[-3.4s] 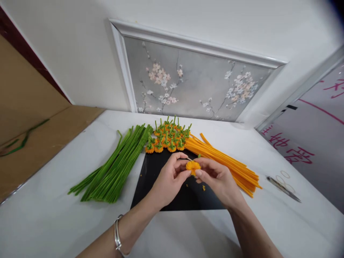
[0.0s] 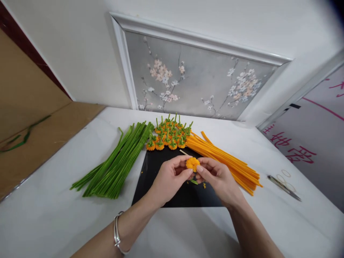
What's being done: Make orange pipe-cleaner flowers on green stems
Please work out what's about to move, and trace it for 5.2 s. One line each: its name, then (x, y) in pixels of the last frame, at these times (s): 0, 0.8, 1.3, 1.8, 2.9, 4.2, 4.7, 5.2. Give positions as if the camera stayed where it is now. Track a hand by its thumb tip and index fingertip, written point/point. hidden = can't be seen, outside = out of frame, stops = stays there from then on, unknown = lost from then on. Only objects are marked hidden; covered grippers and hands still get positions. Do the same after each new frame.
left hand: (196, 170)/(197, 160) (192, 166)/(191, 157) (185, 165)/(186, 160) (193, 166)/(193, 159) (192, 166)/(193, 162) (189, 166)/(191, 169) (193, 171)/(192, 173) (194, 174)/(193, 172)
right hand: (197, 167)/(194, 164) (202, 159)/(194, 159) (201, 158)/(194, 151) (196, 164)/(193, 170) (194, 173)/(191, 179) (191, 169)/(193, 173) (194, 164)/(193, 165) (195, 169)/(194, 172)

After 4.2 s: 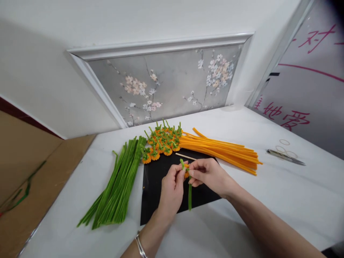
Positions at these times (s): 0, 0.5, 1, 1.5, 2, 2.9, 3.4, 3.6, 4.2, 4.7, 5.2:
orange pipe-cleaner flower with green stem: (185, 171) (186, 171) (186, 172) (189, 177) (187, 176) (189, 177) (181, 169) (183, 170) (187, 175) (186, 174) (183, 168)
left hand: (185, 170)/(188, 172) (189, 174)/(189, 176) (192, 176)/(190, 174) (193, 178)/(191, 180) (188, 175)/(187, 178) (193, 174)/(187, 175) (184, 169)/(183, 161) (184, 172)/(183, 163) (185, 179)/(188, 165) (187, 179)/(188, 167) (183, 169)/(184, 163)
right hand: (186, 172)/(189, 175) (187, 168)/(188, 168) (191, 171)/(191, 174) (191, 174)/(194, 178) (195, 166)/(191, 173) (192, 170)/(185, 173) (192, 167)/(190, 169) (192, 167)/(191, 173) (192, 172)/(189, 176) (193, 173)/(188, 175) (190, 178)/(189, 179)

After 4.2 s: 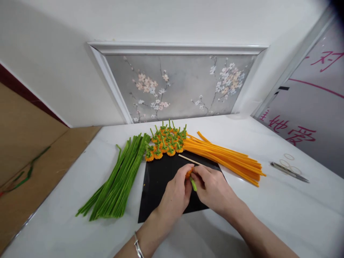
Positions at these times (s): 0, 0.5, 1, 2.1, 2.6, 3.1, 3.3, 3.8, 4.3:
orange pipe-cleaner flower with green stem: (190, 176) (189, 176) (187, 169) (187, 172) (188, 172) (189, 175) (190, 181) (190, 182) (188, 175)
left hand: (188, 180)/(192, 167) (189, 181)/(192, 168) (187, 170)/(188, 164) (187, 170)/(186, 174) (187, 171)/(188, 176) (190, 171)/(188, 174) (192, 175)/(192, 181) (191, 174)/(190, 179) (187, 177)/(191, 174)

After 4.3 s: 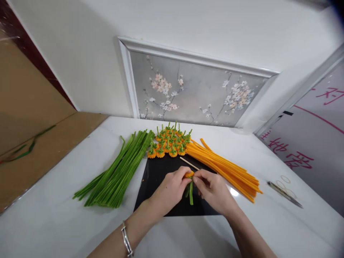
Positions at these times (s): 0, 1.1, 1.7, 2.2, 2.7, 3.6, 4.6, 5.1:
orange pipe-cleaner flower with green stem: (190, 177) (193, 184) (189, 176) (191, 177) (192, 174) (191, 178) (191, 174) (191, 178)
left hand: (188, 179)/(193, 177) (198, 177)/(193, 178) (192, 174)/(191, 174) (189, 174)/(189, 179) (190, 173)/(188, 177) (194, 174)/(188, 180) (187, 177)/(192, 182) (191, 174)/(189, 180)
right hand: (195, 178)/(194, 186) (199, 177)/(192, 181) (197, 179)/(195, 182) (194, 181)/(193, 178) (193, 173)/(198, 175) (197, 177)/(192, 179) (192, 174)/(194, 184) (198, 176)/(190, 179)

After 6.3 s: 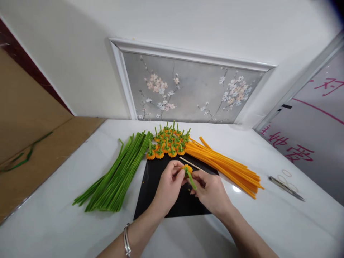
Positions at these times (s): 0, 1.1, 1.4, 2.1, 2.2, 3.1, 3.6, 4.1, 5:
orange pipe-cleaner flower with green stem: (188, 171) (190, 173) (190, 172) (191, 172) (190, 171) (191, 171) (193, 180) stops
left hand: (187, 170)/(186, 170) (189, 175)/(190, 177) (189, 174)/(189, 176) (191, 175)/(192, 177) (190, 174)/(191, 176) (187, 173)/(191, 174) (194, 174)/(193, 178) (192, 173)/(190, 179) (193, 183)/(197, 181)
right hand: (191, 178)/(188, 183) (198, 175)/(193, 176) (198, 175)/(193, 173) (195, 176)/(196, 180) (196, 176)/(194, 179) (197, 172)/(196, 174) (197, 175)/(197, 182) (196, 175)/(196, 180) (196, 180)/(196, 185)

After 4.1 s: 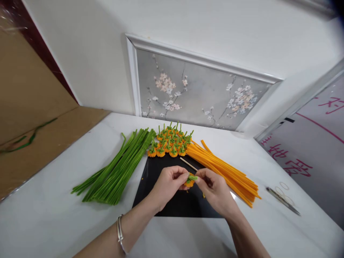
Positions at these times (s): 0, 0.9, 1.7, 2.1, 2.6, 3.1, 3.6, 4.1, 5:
left hand: (194, 173)/(191, 179) (193, 184)/(197, 182) (191, 179)/(191, 190) (192, 175)/(190, 185) (186, 174)/(191, 176) (189, 176)/(194, 179) (192, 173)/(192, 177) (195, 174)/(194, 180) (195, 171)/(196, 178)
right hand: (196, 177)/(196, 181) (195, 182)/(195, 186) (192, 181)/(194, 188) (197, 181)/(190, 186) (194, 174)/(195, 186) (200, 178)/(193, 182) (204, 174)/(199, 175) (202, 176)/(194, 177) (209, 175)/(200, 176)

